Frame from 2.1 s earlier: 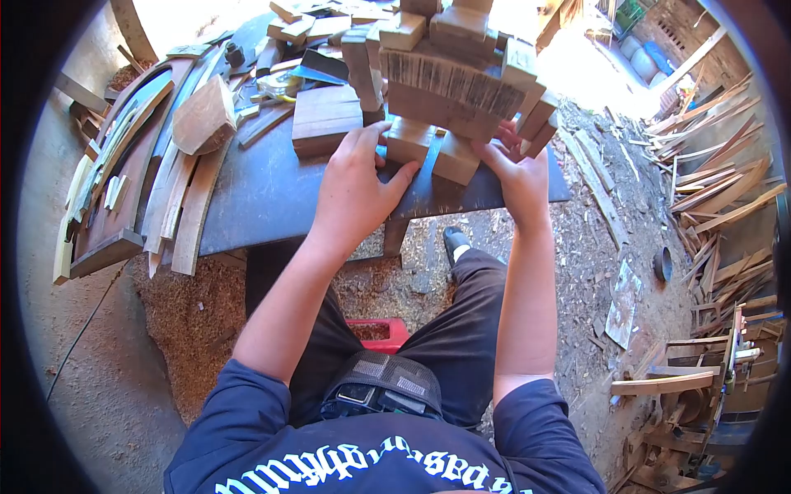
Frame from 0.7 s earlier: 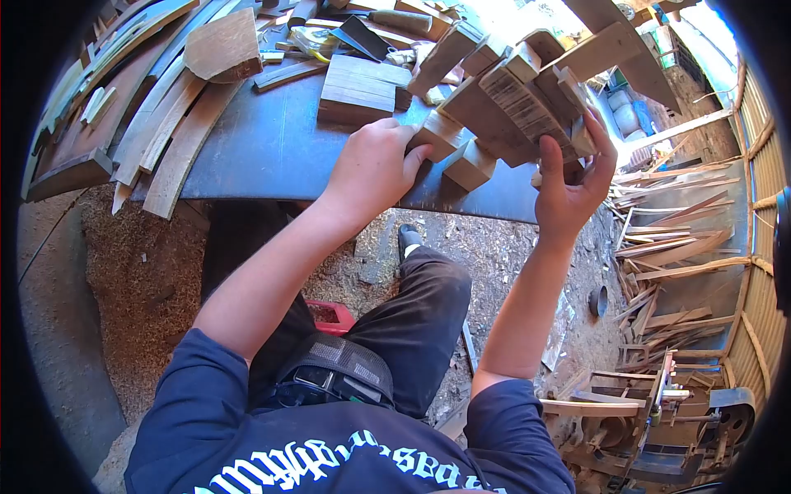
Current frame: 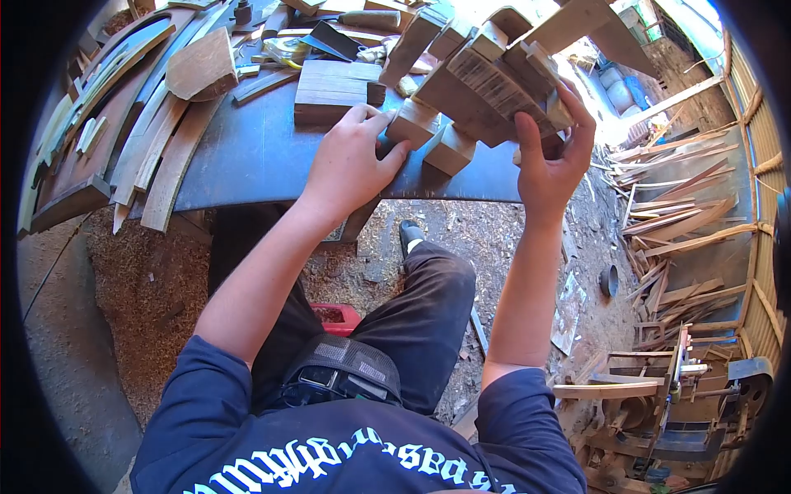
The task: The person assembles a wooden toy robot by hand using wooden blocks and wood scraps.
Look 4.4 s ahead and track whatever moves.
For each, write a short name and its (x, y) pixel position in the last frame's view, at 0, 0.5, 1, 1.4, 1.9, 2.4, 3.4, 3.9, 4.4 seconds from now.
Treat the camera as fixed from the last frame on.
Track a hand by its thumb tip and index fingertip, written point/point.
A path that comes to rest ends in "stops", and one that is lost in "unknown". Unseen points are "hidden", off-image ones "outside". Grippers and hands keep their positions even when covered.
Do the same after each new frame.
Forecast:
narrow wooden strip: (266, 85) (266, 85) (266, 85) (266, 85) (273, 90) (298, 89) (282, 98) (274, 102) (274, 102)
left hand: (405, 145)/(391, 114) (401, 149)/(389, 122) (396, 146)/(388, 122) (384, 155)/(381, 126) (266, 115)/(253, 96) (285, 89)/(282, 71) (288, 64)/(282, 56) (373, 150)/(377, 136) (372, 136)/(379, 121)
right hand: (514, 113)/(556, 86) (499, 106)/(541, 70) (508, 111)/(548, 78) (509, 111)/(549, 78) stops

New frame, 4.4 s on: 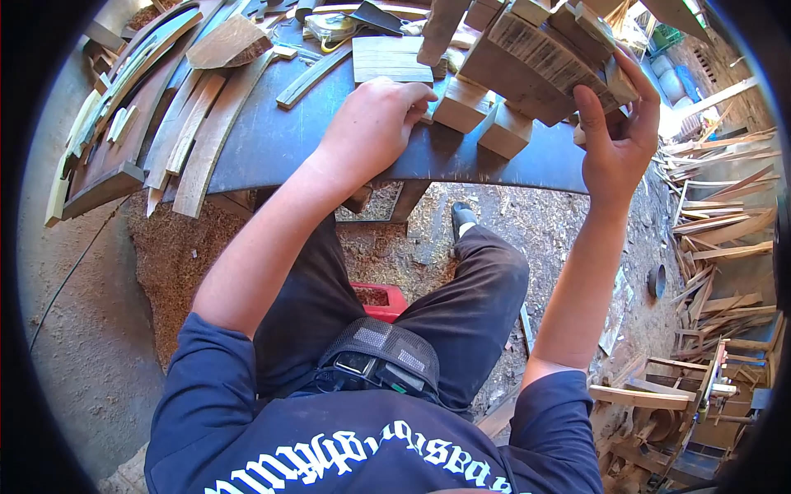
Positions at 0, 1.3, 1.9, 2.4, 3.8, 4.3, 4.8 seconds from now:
wooden toy robot: (534, 59) (520, 58) (505, 60) (515, 63) (532, 70) (531, 72) (532, 78)
small flat wood shim: (426, 116) (429, 112) (415, 124) hidden (388, 107) (387, 116) (391, 113)
left hand: (420, 114)/(427, 97) (428, 127)/(458, 81) (405, 131)/(444, 92) (431, 141)/(434, 96) (402, 127)/(389, 125) (402, 140)/(394, 137) (413, 138)/(405, 131)
right hand: (577, 88)/(616, 54) (510, 149)/(526, 106) (509, 150)/(516, 111) (500, 156)/(531, 124) (455, 117)/(511, 111) stops

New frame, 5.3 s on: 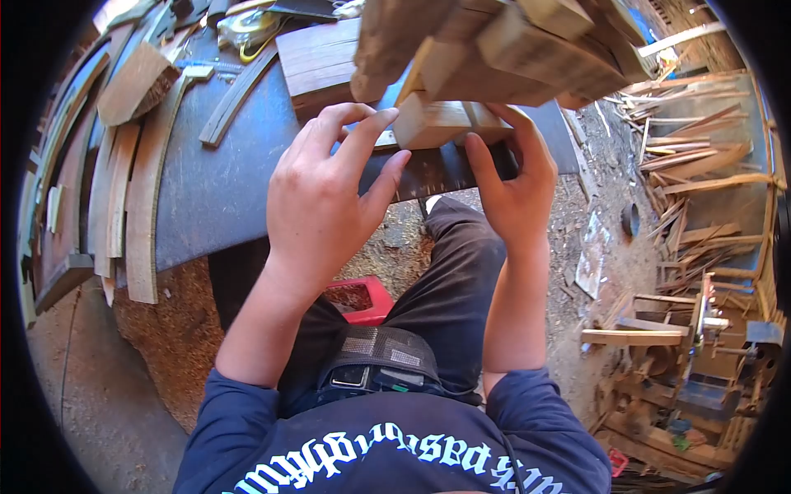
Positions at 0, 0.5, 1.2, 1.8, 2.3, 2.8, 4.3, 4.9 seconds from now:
wooden toy robot: (494, 56) (486, 49) (471, 46) (502, 51) (510, 51) (533, 61) (504, 178) (512, 112)
left hand: (396, 156)/(387, 117) (344, 172)/(354, 122) (400, 157)/(415, 95) (403, 170)/(416, 98) (407, 173)/(418, 98) (427, 165)/(388, 93) (407, 170)/(373, 104) (399, 142)/(386, 71)
right hand: (463, 141)/(491, 110) (466, 135)/(499, 108) (475, 157)/(503, 118) (588, 67)/(632, 26) (581, 72)/(612, 30) (601, 77)/(622, 45) (633, 146)/(635, 54) (598, 85)/(622, 47)

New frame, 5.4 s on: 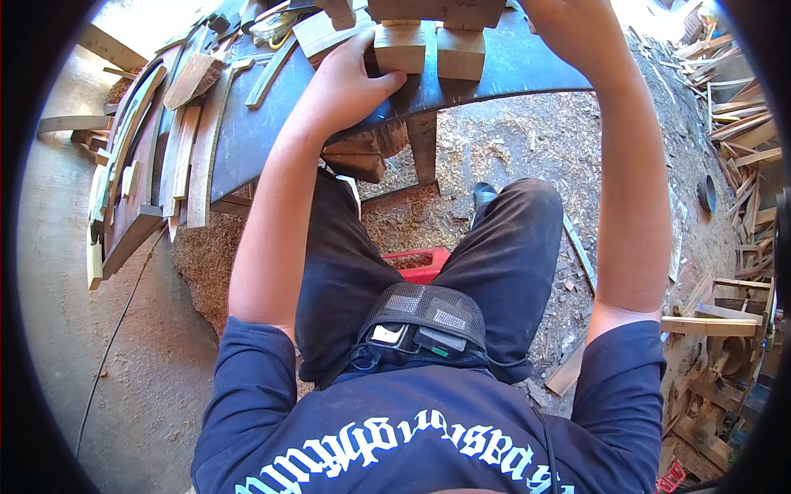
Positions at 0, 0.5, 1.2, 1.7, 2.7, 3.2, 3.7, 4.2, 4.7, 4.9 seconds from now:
wooden toy robot: (436, 12) (431, 25) (446, 21) (449, 24) outside outside outside outside outside outside
small flat wood shim: (355, 81) (355, 81) (366, 91) (371, 87) (371, 82) (365, 85) (381, 78) (389, 79) (394, 77) (395, 77)
left hand: (399, 74)/(388, 33) (386, 87)/(371, 40) (362, 96)/(357, 84) (368, 88)/(365, 75) (368, 92)/(364, 69) (369, 91)/(368, 58) (383, 85)/(371, 46) (385, 81)/(362, 37) stops

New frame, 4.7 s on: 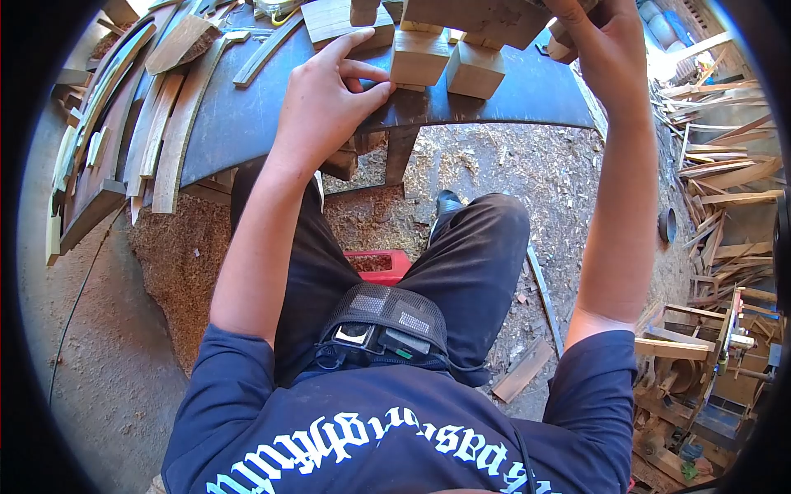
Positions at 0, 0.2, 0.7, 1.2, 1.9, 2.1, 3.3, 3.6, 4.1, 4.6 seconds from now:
wooden toy robot: (476, 15) (479, 17) (482, 22) (476, 17) (483, 15) (484, 13) outside outside outside outside
left hand: (389, 84)/(372, 32) (388, 85)/(372, 34) (388, 87)/(371, 37) (389, 87)/(373, 38) (395, 86)/(390, 44) (400, 87)/(394, 45) (414, 85)/(386, 22) (417, 92)/(400, 38) (447, 91)/(397, 58) (437, 86)/(399, 62)
right hand: outside outside outside outside outside outside (536, 8)/outside (531, 8)/outside (536, 11)/outside (533, 1)/outside

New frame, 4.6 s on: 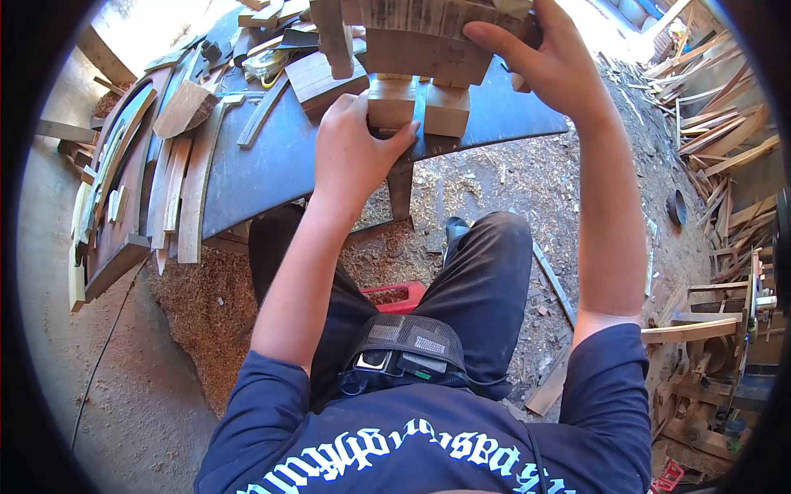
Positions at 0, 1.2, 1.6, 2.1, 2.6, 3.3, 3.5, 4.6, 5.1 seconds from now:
wooden toy robot: (426, 37) (439, 47) stops
left hand: (412, 126)/(377, 109) (397, 135)/(370, 92) (402, 134)/(366, 84) (407, 133)/(365, 86) (424, 127)/(370, 89) (415, 126)/(376, 91) (415, 125)/(378, 91) (375, 131)/(362, 98) (378, 128)/(369, 100)
right hand: (469, 33)/outside (518, 10)/outside (584, 40)/(581, 17) (480, 150)/(496, 126) (438, 124)/(477, 91) (427, 123)/(473, 90) (427, 121)/(473, 90) (425, 123)/(471, 91) (422, 124)/(456, 91)

